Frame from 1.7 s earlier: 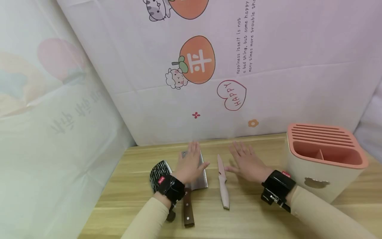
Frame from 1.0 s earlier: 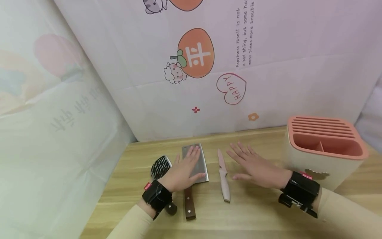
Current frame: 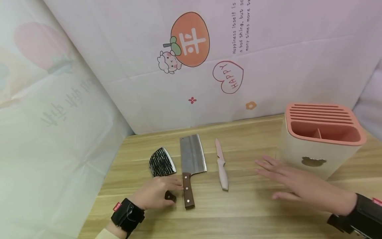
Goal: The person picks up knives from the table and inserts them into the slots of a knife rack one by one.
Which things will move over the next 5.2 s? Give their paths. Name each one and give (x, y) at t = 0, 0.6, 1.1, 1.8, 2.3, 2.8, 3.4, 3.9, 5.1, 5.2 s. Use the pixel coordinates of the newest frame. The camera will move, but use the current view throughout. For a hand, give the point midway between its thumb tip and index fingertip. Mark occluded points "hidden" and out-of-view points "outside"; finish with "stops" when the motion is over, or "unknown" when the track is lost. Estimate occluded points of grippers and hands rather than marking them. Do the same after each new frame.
black patterned cleaver with curved dark handle: (162, 167) (161, 168) (161, 168) (162, 167) (162, 167) (163, 151) (196, 138) (223, 110) (308, 77) (308, 79)
left hand: (183, 197) (176, 198) (173, 195) (173, 197) (174, 193) (177, 179) (199, 147) (219, 106) (299, 43) (300, 44)
right hand: (267, 185) (322, 178) unknown

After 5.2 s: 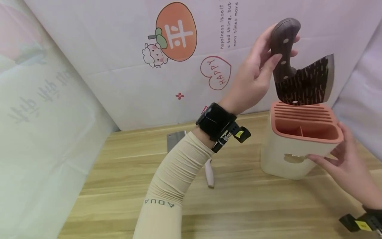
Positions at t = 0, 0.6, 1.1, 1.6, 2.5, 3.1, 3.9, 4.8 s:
black patterned cleaver with curved dark handle: (292, 77) (291, 86) (287, 101) (285, 101) (293, 97) (300, 98) stops
steel cleaver with brown wooden handle: (174, 142) (174, 142) (174, 142) (174, 142) (174, 142) (174, 142) (174, 142) (178, 157)
left hand: (286, 41) (295, 50) (296, 79) (293, 81) (298, 89) (283, 103) (207, 169) (181, 195)

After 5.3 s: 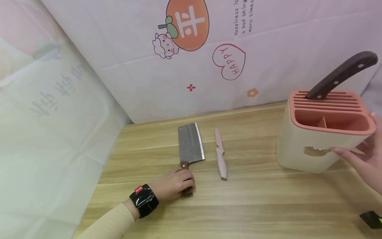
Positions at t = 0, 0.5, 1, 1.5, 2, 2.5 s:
steel cleaver with brown wooden handle: (190, 150) (189, 150) (190, 144) (198, 126) (197, 124) (238, 105)
left hand: (195, 187) (196, 186) (193, 172) (187, 154) (188, 128) (190, 79)

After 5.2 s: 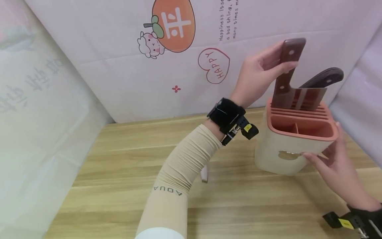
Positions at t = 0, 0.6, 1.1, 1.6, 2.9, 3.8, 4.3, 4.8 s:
steel cleaver with brown wooden handle: (292, 97) (281, 99) stops
small pink knife: (205, 173) (205, 173) (205, 173) (205, 173) (210, 156) (238, 147) (274, 107) hidden
left hand: (297, 54) (292, 78) (275, 94) (226, 139) (214, 177) (228, 149) (223, 91) (265, 93)

